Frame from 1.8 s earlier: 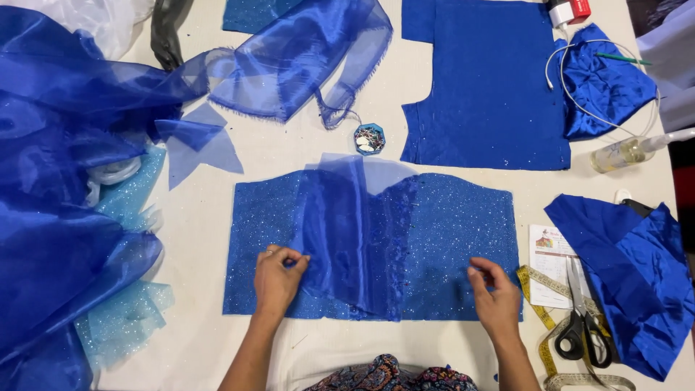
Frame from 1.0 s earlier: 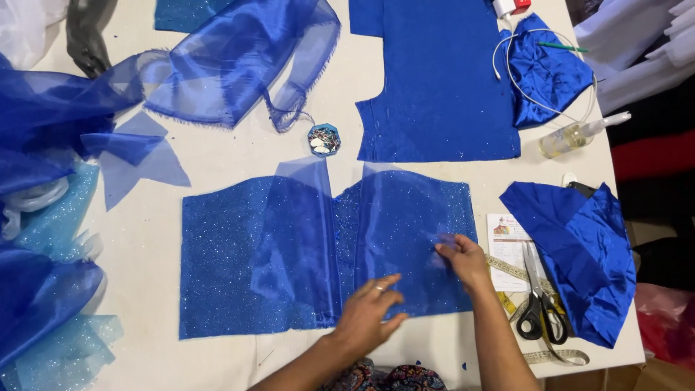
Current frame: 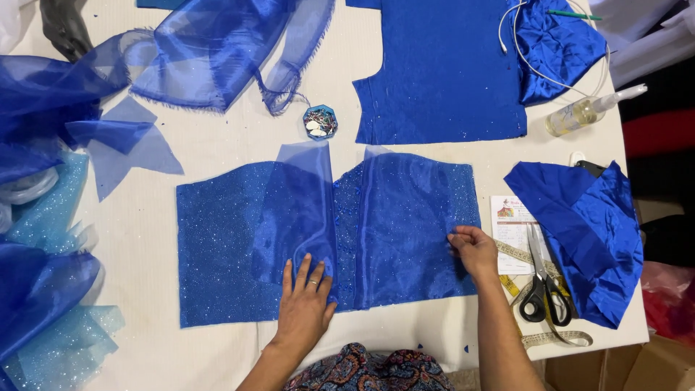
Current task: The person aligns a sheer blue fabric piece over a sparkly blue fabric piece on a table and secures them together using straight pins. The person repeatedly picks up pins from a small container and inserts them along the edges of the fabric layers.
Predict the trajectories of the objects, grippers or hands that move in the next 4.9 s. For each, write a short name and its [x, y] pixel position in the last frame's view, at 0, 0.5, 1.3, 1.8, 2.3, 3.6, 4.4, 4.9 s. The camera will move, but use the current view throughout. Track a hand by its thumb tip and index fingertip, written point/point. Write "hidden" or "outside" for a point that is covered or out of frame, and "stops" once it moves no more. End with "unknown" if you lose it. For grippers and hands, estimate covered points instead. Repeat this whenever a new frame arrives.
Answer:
sheer blue organza panel: [296, 224] [297, 223] [297, 225] [294, 229] [295, 236] [280, 239] [269, 242] [268, 245]
left hand: [337, 304]/[330, 278] [340, 307]/[334, 279] [303, 278]/[293, 261] [275, 229]/[255, 225] [271, 228]/[268, 231] [247, 263]/[242, 266] [223, 280]/[220, 282] [223, 280]/[219, 283]

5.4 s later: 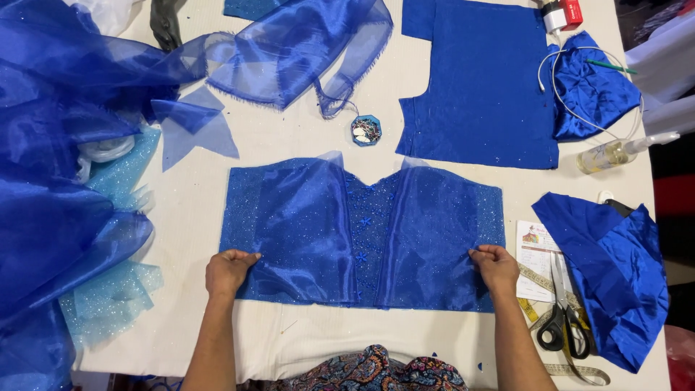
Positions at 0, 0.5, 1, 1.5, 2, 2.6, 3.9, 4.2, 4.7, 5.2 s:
right hand: [471, 255]/[479, 249] [470, 255]/[479, 250] [471, 255]/[479, 250] [471, 255]/[479, 250] [471, 255]/[479, 250] [470, 254]/[479, 249] [471, 254]/[479, 249] [471, 254]/[479, 249] [470, 254]/[479, 249] [474, 255]/[499, 240]

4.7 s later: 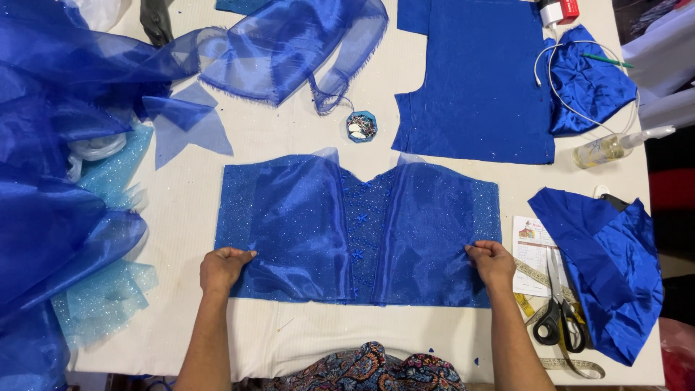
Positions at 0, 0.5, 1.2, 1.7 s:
right hand: [466, 250]/[475, 245] [470, 251]/[495, 236] stops

